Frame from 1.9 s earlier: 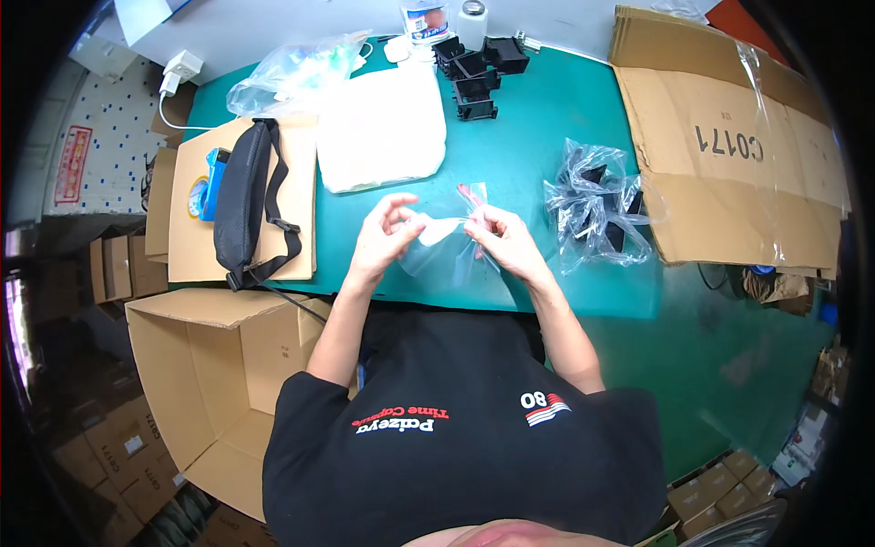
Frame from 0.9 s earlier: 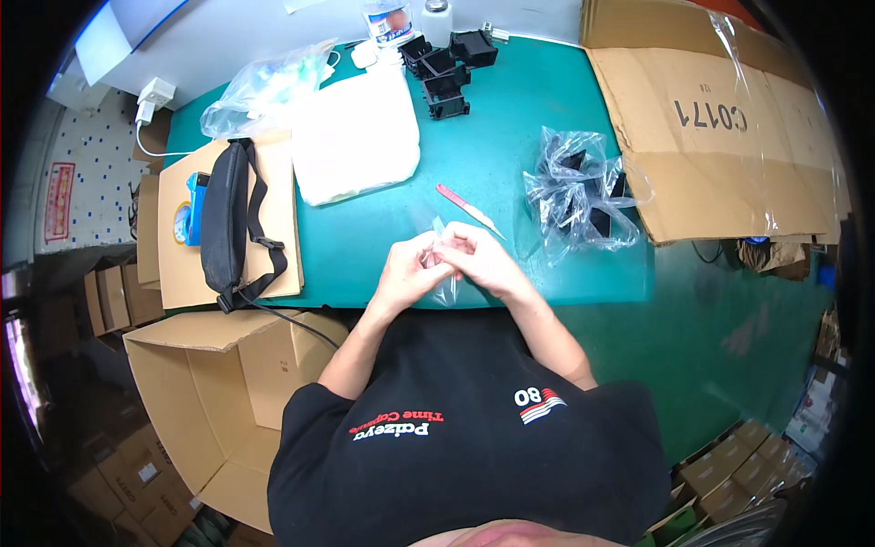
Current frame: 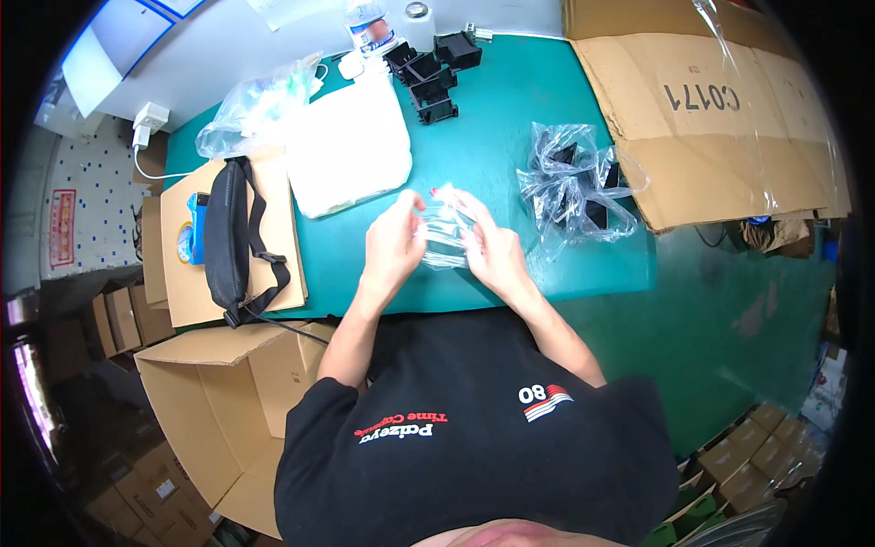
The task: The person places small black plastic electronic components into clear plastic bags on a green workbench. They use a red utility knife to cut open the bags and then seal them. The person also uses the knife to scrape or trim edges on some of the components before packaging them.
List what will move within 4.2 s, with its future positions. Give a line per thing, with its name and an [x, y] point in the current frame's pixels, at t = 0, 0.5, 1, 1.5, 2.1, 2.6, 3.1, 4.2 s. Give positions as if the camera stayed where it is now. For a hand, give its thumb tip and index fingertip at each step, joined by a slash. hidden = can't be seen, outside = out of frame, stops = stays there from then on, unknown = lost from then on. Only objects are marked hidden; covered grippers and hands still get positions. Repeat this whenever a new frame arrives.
clear plastic bag: [446, 232] [473, 228] [464, 211] [428, 188] [436, 220] [450, 202] [465, 209] [532, 147]
black plastic component: [435, 105] [440, 105] [460, 240] [423, 227] [427, 234] [451, 218] [469, 203] [533, 148]
left hand: [420, 223]/[417, 208] [438, 116]/[432, 105] [443, 261]/[446, 223] [424, 241]/[403, 211] [431, 248]/[411, 216] [427, 230]/[424, 222] [461, 264]/[453, 258] [447, 164]/[439, 147]
right hand: [465, 234]/[459, 207] [493, 217]/[486, 203] [481, 210]/[467, 191] [474, 227]/[477, 211] [435, 257]/[444, 260] [434, 235]/[466, 220] [474, 206]/[487, 217] [490, 237]/[489, 231]

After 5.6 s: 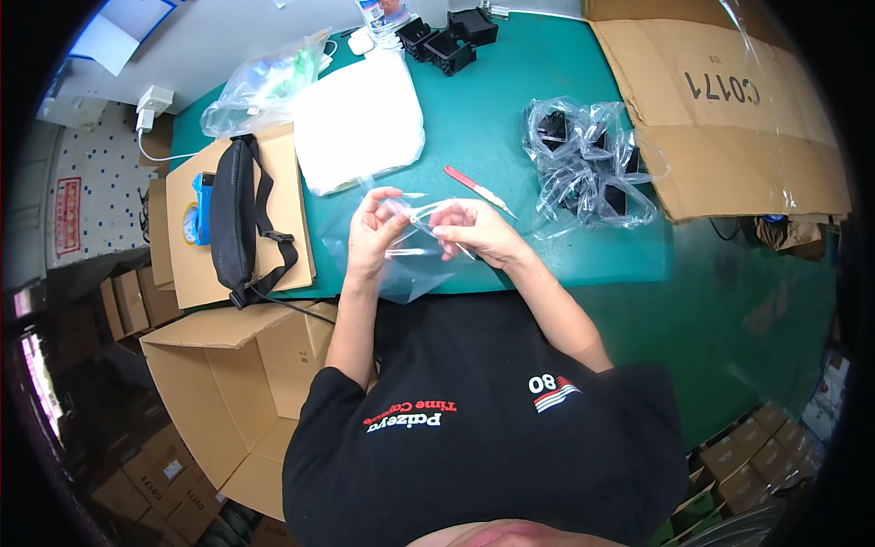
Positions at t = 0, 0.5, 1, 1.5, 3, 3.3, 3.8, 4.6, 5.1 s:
clear plastic bag: [417, 246] [440, 211] [451, 208] [436, 243] [448, 215] [450, 219] [455, 224] [477, 212] [457, 198]
black plastic component: [448, 52] [448, 52] [448, 52] [448, 52] [448, 52] [448, 52] [448, 52] [456, 95] [453, 229]
clear plastic bag: [383, 249] [350, 234] [337, 227] stops
left hand: [405, 217]/[396, 191] [366, 206]/[361, 192] [334, 201]/[324, 184] [431, 221]/[414, 197] [409, 217]/[405, 201] [443, 223]/[436, 199] [446, 211]/[444, 178] [455, 122]/[427, 68] [439, 252]/[437, 210]
right hand: [435, 235]/[429, 225] [465, 210]/[462, 214] [468, 209]/[464, 215] [455, 233]/[451, 234] [500, 209]/[497, 204] [463, 212]/[475, 200] [474, 219]/[456, 186] [494, 198]/[478, 188] [477, 190]/[455, 187]

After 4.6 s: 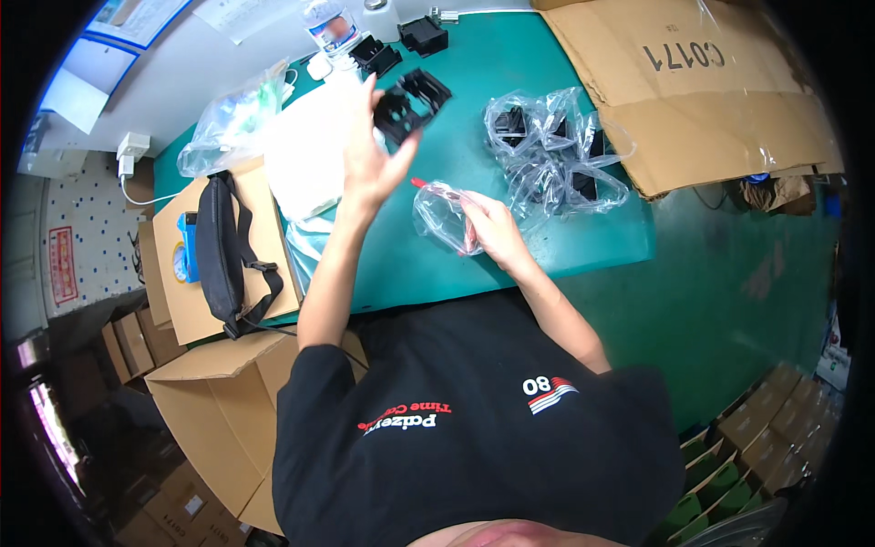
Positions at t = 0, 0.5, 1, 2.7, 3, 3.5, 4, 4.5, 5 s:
clear plastic bag: [447, 219] [425, 208] [404, 201] [432, 170] [476, 156] stops
black plastic component: [410, 107] [423, 239] [401, 221] [429, 169] [476, 158] stops
clear plastic bag: [309, 246] [309, 246] [309, 246] [309, 246] [309, 246] [325, 245] [408, 264] [427, 252] [405, 246]
left hand: [414, 134]/[379, 85] [415, 263]/[405, 223] [411, 242]/[390, 211] [411, 163]/[403, 154] [461, 170]/[456, 160] [337, 249]/[320, 228] [400, 263]/[411, 270] [404, 257]/[414, 260] [403, 252]/[394, 273]
right hand: [463, 202]/[447, 195] [445, 197]/[424, 197] [437, 224]/[439, 208] [467, 217]/[467, 195] [479, 227]/[488, 212] [442, 235]/[445, 231] [421, 273]/[418, 224] [468, 221]/[465, 235] [439, 254]/[455, 236]

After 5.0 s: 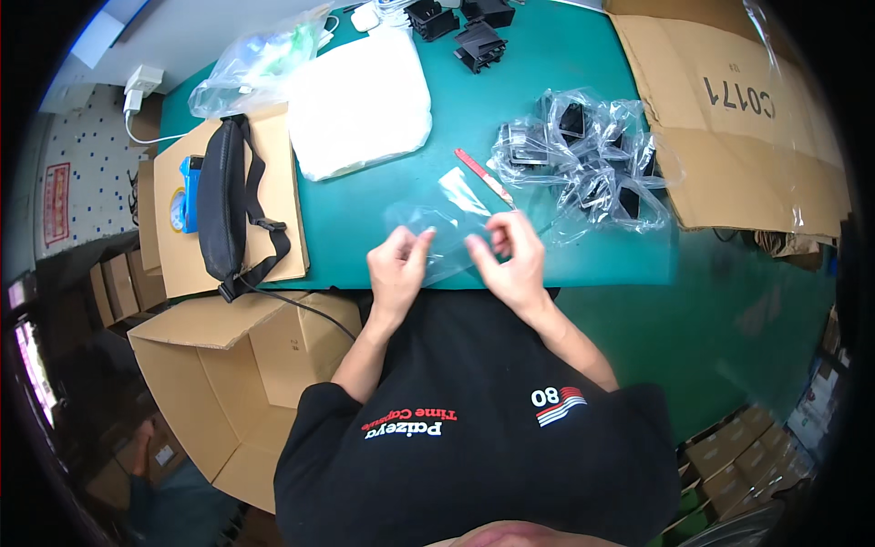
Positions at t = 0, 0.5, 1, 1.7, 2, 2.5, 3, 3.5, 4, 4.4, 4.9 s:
clear plastic bag: [444, 232] [458, 232] [448, 224] [476, 227] [483, 226] [493, 229] [490, 233] [488, 245] [480, 229] [463, 221] [438, 234]
black plastic component: [432, 18] [432, 18] [432, 18] [432, 18] [432, 18] [430, 19] [424, 20] [424, 15] [385, 41] [428, 241] [447, 252]
left hand: [428, 233]/[414, 253] [427, 243]/[440, 242] [413, 227]/[409, 222] [457, 225]/[457, 180] [417, 42]/[400, 17] [421, 36]/[413, 21] [421, 27]/[412, 22] [426, 21]/[409, 9] [384, 64]/[355, 33] [441, 267]/[425, 216] [448, 266]/[432, 235]
right hand: [468, 242]/[488, 226] [468, 241]/[479, 244] [488, 231]/[484, 211] [489, 228]/[468, 203] [498, 222]/[483, 200] [501, 227]/[490, 199] [486, 218]/[481, 200] [489, 219]/[478, 200] [486, 212]/[468, 193] [460, 200]/[449, 200] [457, 227]/[443, 202]

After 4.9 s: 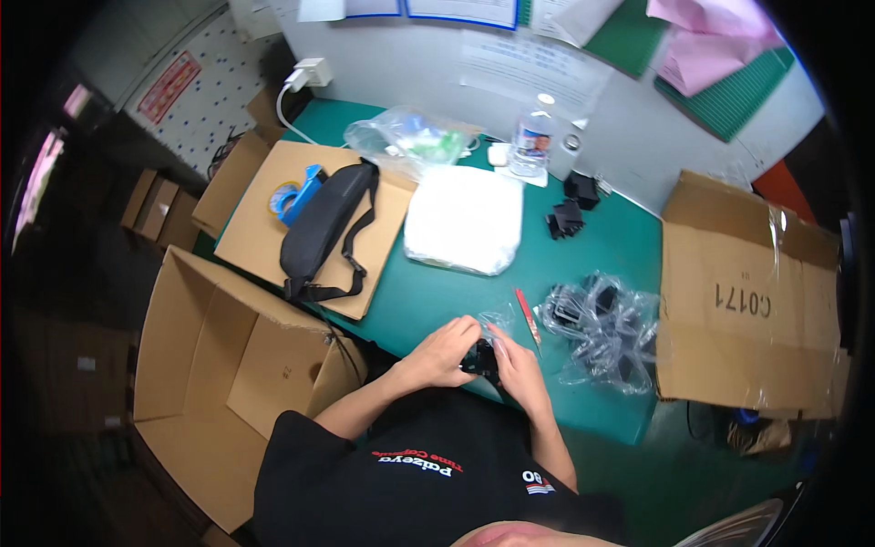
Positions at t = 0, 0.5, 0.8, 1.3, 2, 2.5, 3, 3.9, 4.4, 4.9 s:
clear plastic bag: [563, 309] [563, 309] [563, 309] [563, 309] [563, 309] [563, 309] [565, 308] [513, 331] [521, 330] [521, 330]
black plastic component: [563, 309] [563, 309] [563, 309] [563, 309] [563, 309] [563, 309] [566, 308] [513, 332] [517, 326] [517, 326]
clear plastic bag: [489, 339] [511, 324] [511, 307] [503, 328] [496, 330] [497, 335] [505, 316] [486, 307] [488, 307] [442, 303]
black plastic component: [481, 358] [498, 329] [498, 319] [501, 339] [495, 334] [495, 339] [502, 322] [484, 311] [486, 310] [439, 306]
bagged black component: [588, 357] [588, 357] [588, 357] [588, 357] [588, 357] [588, 357] [588, 357] [588, 357] [598, 358] [526, 331]
left hand: [476, 370]/[478, 340] [495, 347]/[480, 315] [501, 337]/[482, 308] [494, 335]/[492, 312] [470, 328]/[470, 323] [474, 356]/[483, 332] [509, 344]/[521, 323] [491, 347]/[508, 320] [500, 345]/[509, 327] [463, 343]/[465, 317]
right hand: [496, 344]/[493, 322] [505, 358]/[511, 347] [503, 340]/[514, 339] [489, 352]/[505, 336] [521, 336]/[524, 332] [509, 347]/[513, 334] [553, 328]/[568, 298] [509, 346]/[517, 324] [574, 380]/[592, 349] [520, 338]/[527, 331]

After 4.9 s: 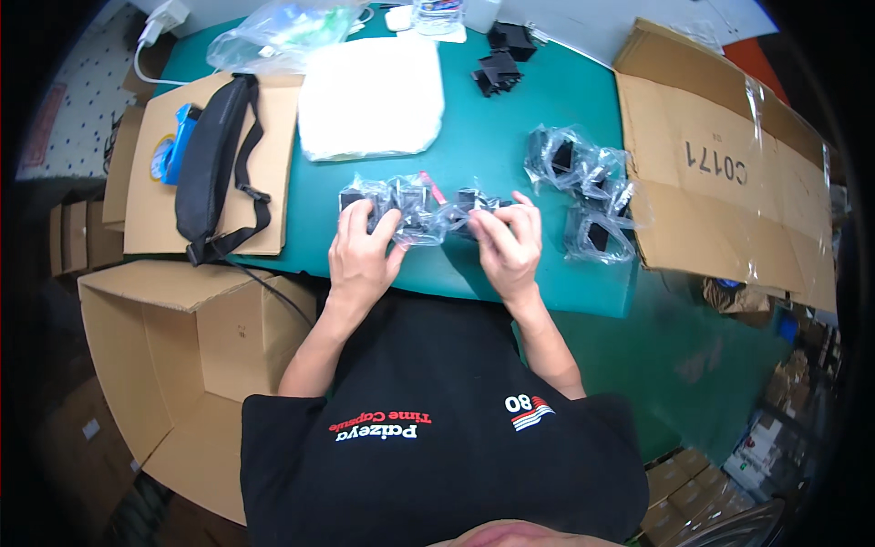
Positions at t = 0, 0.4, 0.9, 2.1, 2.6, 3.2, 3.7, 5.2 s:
clear plastic bag: [555, 156] [555, 156] [555, 156] [555, 156] [555, 156] [553, 166] [497, 193] [498, 188]
black plastic component: [558, 157] [558, 157] [558, 157] [558, 157] [558, 157] [554, 166] [494, 200] [497, 190]
clear plastic bag: [414, 205] [364, 224] [354, 226] [260, 342] hidden hidden hidden hidden
black plastic component: [412, 202] [361, 219] [354, 225] [260, 342] hidden hidden hidden hidden
clear plastic bag: [364, 204] [319, 224] [319, 232] [259, 364] hidden hidden hidden hidden
black plastic component: [361, 208] [317, 228] [319, 235] [259, 364] hidden hidden hidden hidden
bagged black component: [474, 212] [399, 213] [394, 221] [260, 319] hidden hidden hidden hidden
bagged black component: [597, 237] [597, 237] [597, 237] [597, 237] [597, 237] [597, 237] [597, 237] [567, 223]
left hand: [402, 242]/[395, 212] [364, 257]/[348, 229] [384, 259]/[365, 216] [251, 336]/[248, 322] [281, 302]/[275, 290] [228, 323]/[228, 344] [476, 245]/[504, 207] [488, 214]/[521, 195]
right hand: [469, 222]/[475, 213] [386, 235]/[385, 223] [386, 237]/[387, 196] [466, 190]/[462, 189] [493, 209]/[490, 205] [539, 181]/[545, 172] [507, 203]/[517, 184] [542, 234]/[575, 218]

